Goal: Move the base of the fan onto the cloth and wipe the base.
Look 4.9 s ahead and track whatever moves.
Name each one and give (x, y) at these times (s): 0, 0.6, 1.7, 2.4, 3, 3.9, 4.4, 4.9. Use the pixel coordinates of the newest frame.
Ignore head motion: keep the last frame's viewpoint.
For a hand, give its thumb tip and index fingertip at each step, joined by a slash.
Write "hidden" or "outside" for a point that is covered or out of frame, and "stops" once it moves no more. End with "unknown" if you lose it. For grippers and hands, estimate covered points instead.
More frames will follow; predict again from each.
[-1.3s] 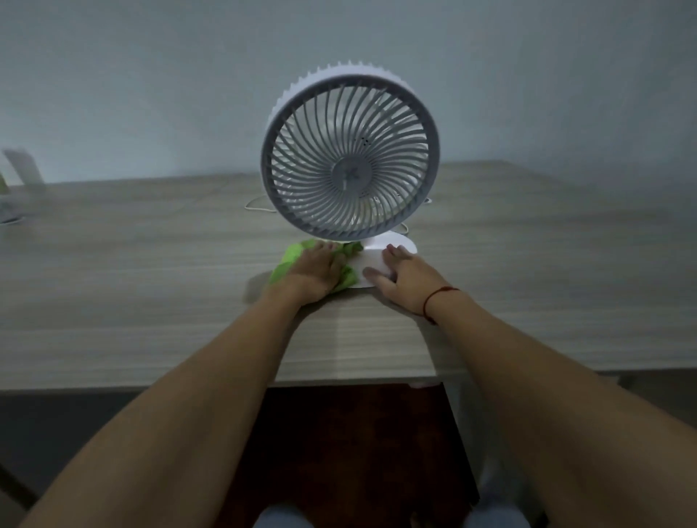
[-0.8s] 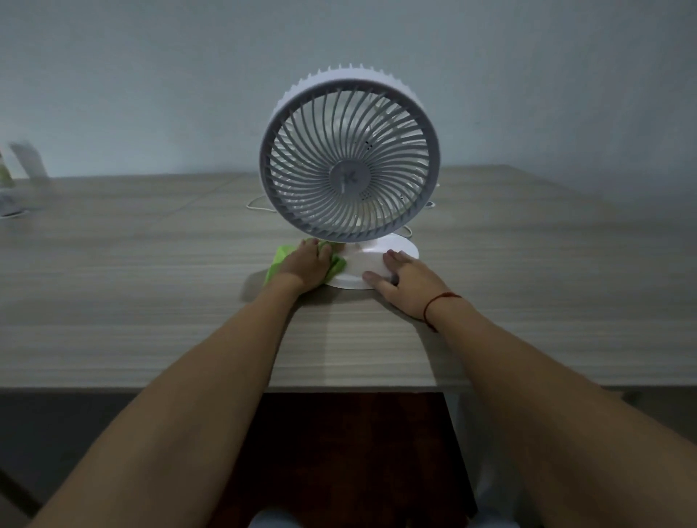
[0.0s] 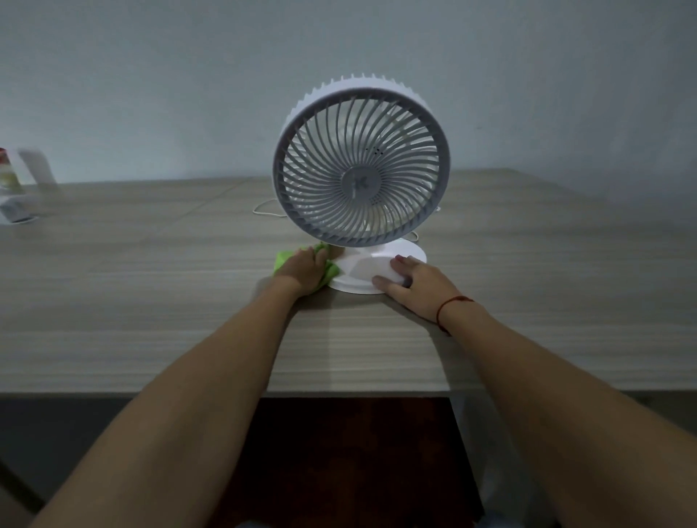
green cleaning cloth: (305, 267) (326, 267) (362, 281) (386, 274) (396, 271) (393, 270) (384, 281) (384, 280)
left hand: (323, 259)/(314, 255) (355, 258)/(354, 250) (325, 265)/(324, 257) (328, 262)/(325, 251) (328, 264)/(325, 251) (329, 260)/(327, 248) (344, 247)/(338, 281) (377, 272)/(350, 271)
right hand: (376, 280)/(395, 257) (376, 281)/(393, 259) (377, 254)/(383, 251) (368, 256)/(374, 268) (381, 247)/(388, 254) (390, 251)/(390, 255) (416, 248)/(425, 251) (394, 273)/(406, 274)

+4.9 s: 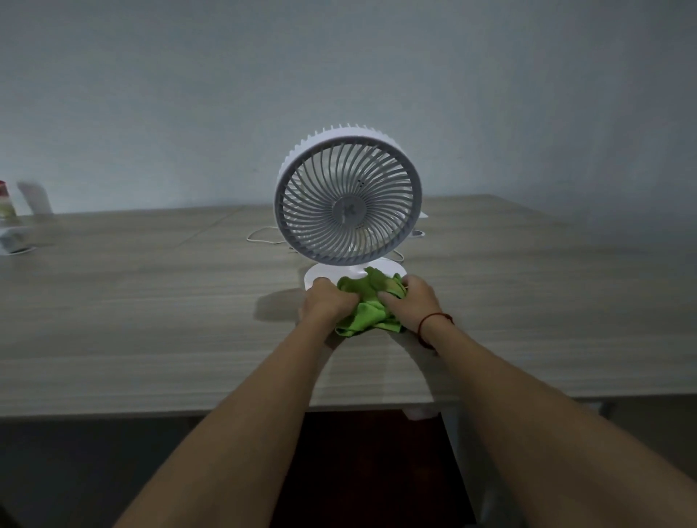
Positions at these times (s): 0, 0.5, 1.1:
green cleaning cloth: (370, 302) (324, 310) (191, 354)
left hand: (363, 294)/(339, 294) (300, 274)/(284, 278) (163, 313)/(156, 324)
right hand: (379, 295)/(391, 296) (350, 278)/(353, 288) (208, 310)/(221, 294)

